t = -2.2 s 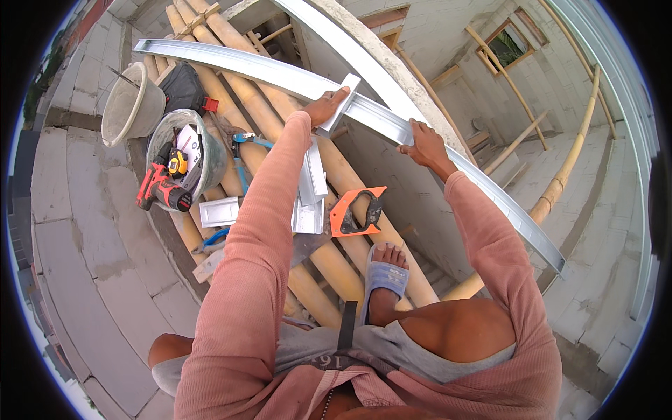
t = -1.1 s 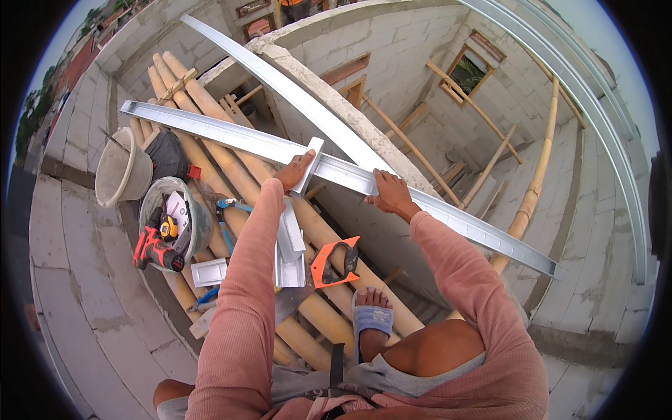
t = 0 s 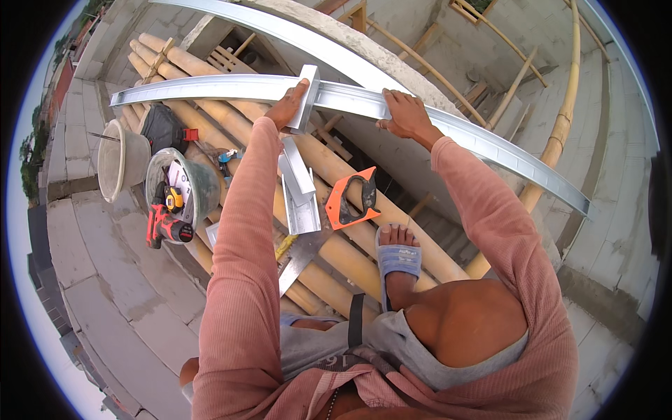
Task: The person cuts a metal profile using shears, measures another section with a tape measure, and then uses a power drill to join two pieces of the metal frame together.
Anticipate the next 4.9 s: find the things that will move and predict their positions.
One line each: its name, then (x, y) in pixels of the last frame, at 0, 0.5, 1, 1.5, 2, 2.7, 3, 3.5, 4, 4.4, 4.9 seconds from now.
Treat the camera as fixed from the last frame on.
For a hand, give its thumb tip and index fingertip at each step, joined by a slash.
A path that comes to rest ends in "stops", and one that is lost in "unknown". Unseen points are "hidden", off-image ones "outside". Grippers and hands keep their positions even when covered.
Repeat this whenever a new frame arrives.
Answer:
left hand: (306, 81)/(298, 92) (303, 81)/(299, 94) (301, 85)/(283, 84) (319, 102)/(282, 83) (326, 96)/(280, 82) stops

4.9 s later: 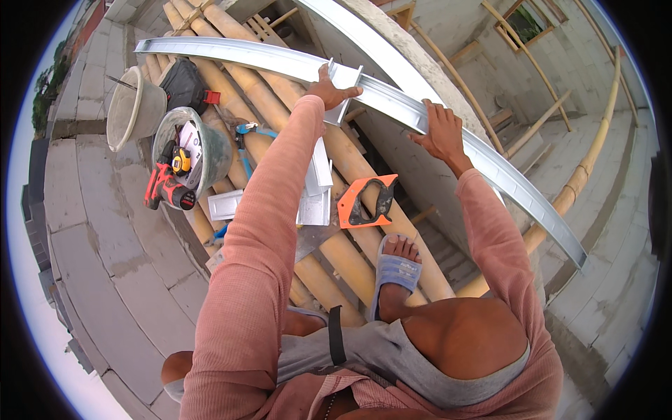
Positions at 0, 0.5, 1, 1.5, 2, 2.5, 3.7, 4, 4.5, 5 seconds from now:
short metal channel piece: (341, 90) (342, 90) (335, 81) (341, 81) (348, 82) (348, 86) (348, 88) (330, 86) (327, 90) (351, 92)
left hand: (363, 92)/(323, 66) (364, 95)/(320, 68) (342, 63)/(329, 78) (351, 74)/(328, 82) (356, 71)/(334, 89) (356, 75)/(342, 97) (358, 77)/(340, 91) (344, 74)/(332, 85) (342, 76)/(337, 84) (360, 84)/(344, 94)

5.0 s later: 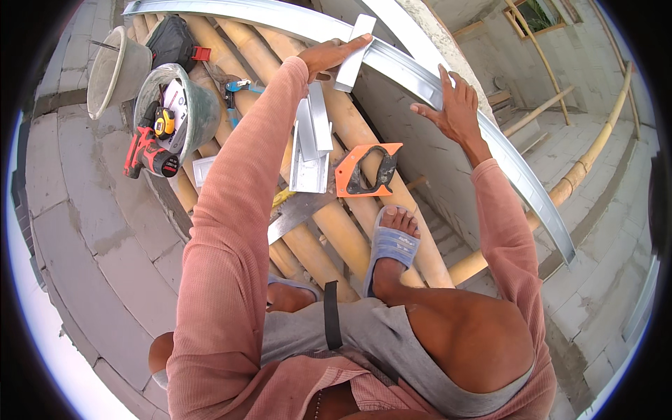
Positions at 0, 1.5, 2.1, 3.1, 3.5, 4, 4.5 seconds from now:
short metal channel piece: (355, 52) (375, 80) (275, 165) (218, 158) stops
short metal channel piece: (315, 124) (318, 114) (188, 203) (143, 227) (193, 210) (253, 227) (216, 209)
short metal channel piece: (310, 173) (320, 171) (216, 199) (185, 183) stops
long silver metal profile: (401, 69) (352, 40) stops
red and black cordless drill: (148, 153) (148, 153) (148, 153) (148, 153) (143, 145) (33, 180) (467, 100)
left hand: (372, 43)/(349, 53) (337, 134)/(291, 112) (183, 195)/(200, 196) (122, 228)/(143, 206) (187, 223)/(195, 211) (243, 258)/(232, 210) (212, 241)/(216, 194)
right hand: (413, 112)/(440, 70) (366, 103)/(359, 100) (277, 204)/(275, 167) (163, 204)/(166, 157) (163, 159)/(164, 110) (57, 165)/(83, 56) (451, 116)/(448, 93)

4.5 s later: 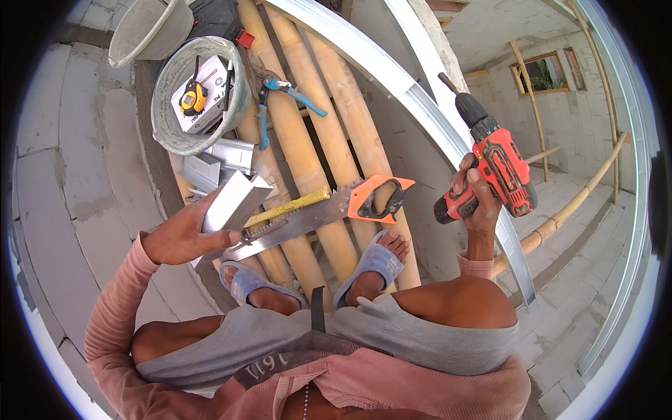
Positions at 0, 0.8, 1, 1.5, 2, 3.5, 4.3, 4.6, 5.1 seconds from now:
short metal channel piece: (235, 205) (224, 186) (239, 190) (228, 175) stops
red and black cordless drill: (491, 168) (468, 178) (452, 183) (439, 201) (441, 205) (435, 200) (439, 200) stops
yellow tape measure: (192, 99) (192, 99) (192, 99) (192, 99) (189, 85) hidden hidden hidden hidden
white cardboard screw box: (205, 94) (205, 94) (205, 94) (205, 94) (205, 94) (205, 94) (210, 103) (216, 99) (220, 101)
left hand: (240, 239)/(240, 190) (231, 217)/(209, 155) (242, 218)/(240, 166) (217, 160)/(204, 123) (195, 87)/(182, 69) (137, 15)/(128, 9) (207, 106)/(205, 112) (209, 98)/(208, 94) (217, 98)/(216, 94)
right hand: (472, 174)/(472, 154) (463, 186)/(446, 164) (456, 196)/(431, 175) (432, 216)/(417, 190) (433, 216)/(421, 195) (425, 218)/(417, 193) (431, 215)/(422, 189) stops

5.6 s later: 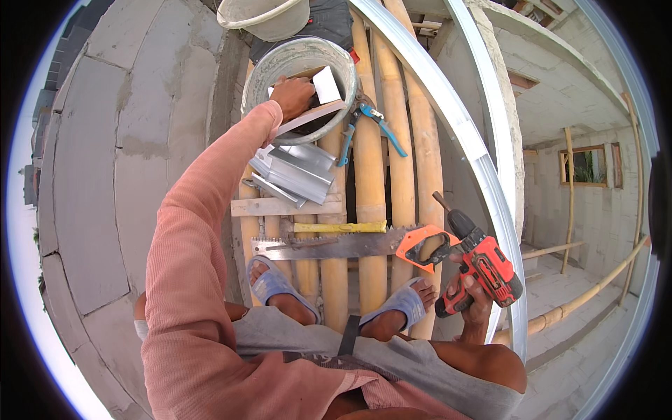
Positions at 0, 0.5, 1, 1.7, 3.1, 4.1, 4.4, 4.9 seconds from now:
short metal channel piece: (300, 176) (300, 176) (300, 176) (300, 176) (298, 186) (468, 137) (464, 141) (451, 152)
long silver metal profile: (469, 140) (469, 140) (469, 140) (469, 140) (469, 140) (467, 177) (467, 184) (468, 187)
red and black cordless drill: (483, 269) (482, 268) (482, 267) (468, 265) (527, 239) stops
small metal screw: hidden hidden hidden (415, 176) (499, 153) (526, 183) stops
left hand: (306, 98)/(305, 97) (305, 97)/(303, 94) (295, 69)/(295, 63) (413, 168)/(419, 177) (295, 210)/(310, 168) (468, 154)/(466, 111) (471, 160)/(459, 113) (469, 156)/(457, 110)
right hand: (468, 280)/(468, 252) (463, 281)/(462, 258) (463, 279)/(462, 251) (445, 276)/(443, 251) (512, 247)/(508, 222) (527, 238)/(525, 224) stops

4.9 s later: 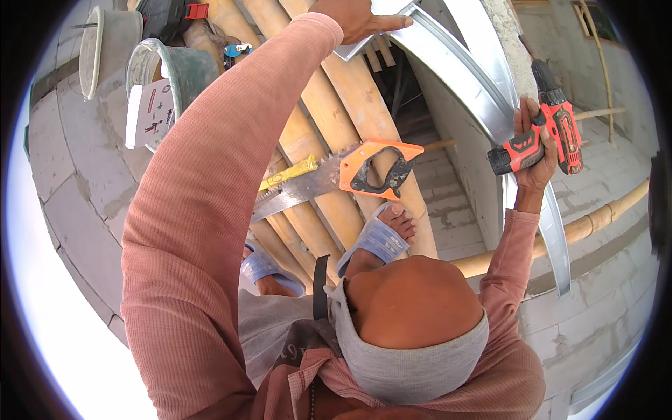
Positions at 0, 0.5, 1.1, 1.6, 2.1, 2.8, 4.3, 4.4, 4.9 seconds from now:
short metal channel piece: (373, 26) (370, 24) (352, 9) (371, 11) (382, 19) outside (383, 7) stops
long silver metal profile: (441, 58) (444, 51) (431, 52) (429, 63) (445, 69) (444, 34) stops
red and black cordless drill: (548, 128) (547, 128) (540, 122) (538, 129) (563, 138) (525, 106) (498, 179) stops
small metal screw: (524, 39) (524, 39) hidden hidden hidden (476, 10) (451, 56) stops
left hand: (402, 21)/outside (386, 9)/outside (387, 12)/outside (379, 31)/outside (396, 40)/outside (408, 45)/outside (395, 41)/outside stops
right hand: (545, 127)/(539, 101) (544, 122)/(539, 95) (531, 117)/(524, 89) (527, 126)/(522, 100) (552, 140)/(541, 111) (506, 107)/(482, 83) (467, 174)/(449, 148) stops

